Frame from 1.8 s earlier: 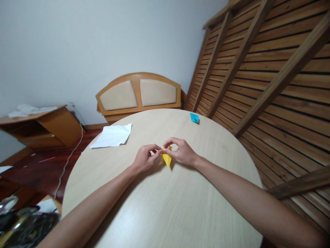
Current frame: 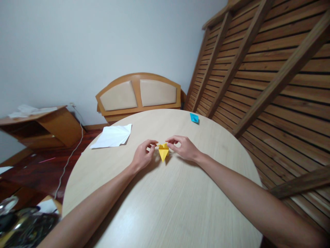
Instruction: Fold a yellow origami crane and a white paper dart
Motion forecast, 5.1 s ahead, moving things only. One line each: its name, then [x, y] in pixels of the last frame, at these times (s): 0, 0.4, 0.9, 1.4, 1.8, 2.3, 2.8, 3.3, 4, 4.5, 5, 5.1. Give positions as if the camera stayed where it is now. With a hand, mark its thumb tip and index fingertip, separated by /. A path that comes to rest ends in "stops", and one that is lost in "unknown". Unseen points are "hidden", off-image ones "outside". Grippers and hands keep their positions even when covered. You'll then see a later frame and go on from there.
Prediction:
yellow origami crane: [163, 152] [172, 141] [203, 125] stops
white paper sheet: [112, 136] [112, 136] [112, 136] [112, 136] [112, 136] [112, 136] [112, 135] [144, 142] [158, 151] stops
left hand: [154, 146]/[158, 144] [155, 150]/[158, 147] [157, 153]/[159, 149] [158, 153]/[159, 148] [158, 153]/[159, 149] [154, 148]/[155, 145] [130, 141]/[128, 138] [161, 155]/[163, 149] [161, 160]/[161, 146] stops
right hand: [167, 145]/[165, 143] [175, 136]/[175, 137] [207, 121]/[209, 122] [206, 122]/[207, 122] [204, 122]/[207, 120] [173, 141]/[173, 132] [168, 152]/[166, 144] [168, 148]/[164, 140] [165, 165]/[159, 148] [169, 157]/[166, 142] [173, 151]/[172, 141] [172, 153]/[170, 143]

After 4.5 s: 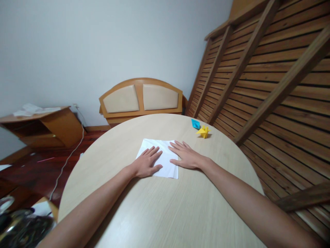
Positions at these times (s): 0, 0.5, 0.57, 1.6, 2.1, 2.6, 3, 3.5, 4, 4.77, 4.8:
white paper sheet: [159, 158] [158, 157] [158, 157] [157, 155] [153, 146] [156, 145] [157, 145] [156, 145] [159, 145] [162, 146] [162, 146]
left hand: [162, 167]/[163, 152] [162, 167]/[163, 152] [162, 167]/[163, 152] [159, 165]/[161, 152] [163, 170]/[164, 159] [159, 156]/[157, 159] [155, 152]/[154, 147] [154, 154]/[157, 150] [158, 156]/[162, 156] [154, 153]/[155, 154] [155, 153]/[155, 155]
right hand: [170, 163]/[167, 148] [174, 157]/[174, 146] [173, 159]/[171, 148] [174, 156]/[170, 146] [169, 166]/[166, 153] [168, 155]/[170, 157] [168, 153]/[170, 154] [169, 153]/[166, 149] [168, 164]/[165, 161] [167, 171]/[160, 163] [167, 171]/[160, 163]

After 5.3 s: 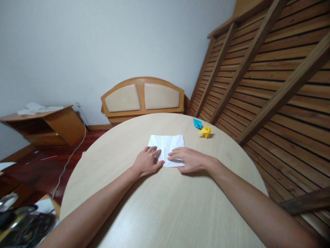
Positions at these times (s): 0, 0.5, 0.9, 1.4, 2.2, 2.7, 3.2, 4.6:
left hand: [163, 161]/[161, 151] [163, 166]/[166, 153] [165, 168]/[168, 154] [165, 168]/[169, 154] [166, 168]/[172, 159] stops
right hand: [180, 168]/[167, 161] [184, 161]/[176, 163] [176, 154]/[180, 157] [172, 153]/[169, 147] [173, 154]/[169, 150] [172, 156]/[172, 151] [171, 156]/[172, 151] [175, 158]/[177, 147]

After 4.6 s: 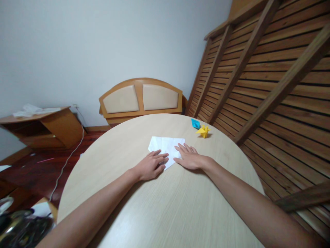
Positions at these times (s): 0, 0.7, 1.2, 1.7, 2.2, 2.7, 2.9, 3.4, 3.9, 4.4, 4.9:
white paper sheet: [167, 150] [167, 150] [167, 150] [166, 148] [164, 149] [162, 148] stops
left hand: [164, 167]/[170, 160] [164, 167]/[170, 161] [164, 168]/[169, 161] [162, 165]/[168, 162] [162, 171]/[167, 166] [163, 165]/[168, 164] [163, 165]/[167, 164] [160, 166]/[164, 165] unknown
right hand: [173, 158]/[176, 147] [180, 150]/[179, 138] [181, 149]/[182, 139] [174, 166]/[167, 157] [176, 155]/[169, 156] [171, 161]/[166, 157] [169, 161]/[166, 157] [169, 162]/[166, 158] [168, 167]/[168, 160] [167, 167]/[168, 160] [169, 161]/[169, 161]

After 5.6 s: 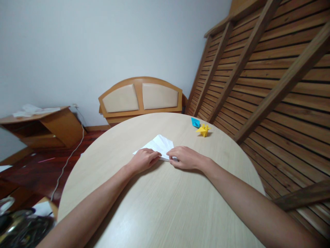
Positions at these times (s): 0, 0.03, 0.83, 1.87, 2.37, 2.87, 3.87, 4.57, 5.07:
white paper sheet: [158, 147] [158, 147] [160, 149] [158, 147] [161, 148] [161, 148] [165, 151] stops
left hand: [158, 157]/[159, 158] [158, 156]/[159, 157] [151, 149]/[151, 146] [160, 159]/[157, 161] [163, 161]/[158, 148] [167, 165]/[158, 148] [164, 169]/[164, 151] [163, 168]/[166, 157] [162, 167]/[165, 157]
right hand: [171, 161]/[172, 162] [171, 160]/[172, 162] [170, 164]/[175, 163] [171, 164]/[167, 161] [172, 163]/[163, 162] [171, 165]/[166, 163] [173, 167]/[164, 165] [182, 160]/[166, 158] [187, 154]/[173, 151]

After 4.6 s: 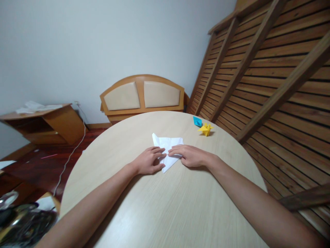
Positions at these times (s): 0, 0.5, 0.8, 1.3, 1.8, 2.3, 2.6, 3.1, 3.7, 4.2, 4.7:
white paper sheet: [167, 149] [168, 150] [168, 150] [167, 149] [167, 149] [167, 150] [169, 150] [169, 151] [168, 151] [168, 150] [174, 147]
left hand: [164, 166]/[168, 156] [163, 165]/[166, 155] [163, 165]/[167, 155] [163, 166]/[167, 155] [165, 170]/[168, 156] [166, 172]/[170, 158] [166, 174]/[171, 159] [166, 173]/[170, 160] [166, 171]/[170, 161] [165, 169]/[172, 158] [164, 168]/[165, 164]
right hand: [184, 159]/[168, 156] [189, 153]/[175, 149] [187, 154]/[175, 150] [179, 155]/[171, 155] [173, 158]/[169, 161] [172, 157]/[168, 146] [179, 153]/[173, 152] [173, 153]/[170, 151] [172, 156]/[169, 152] [174, 161]/[170, 157] [173, 161]/[173, 163]

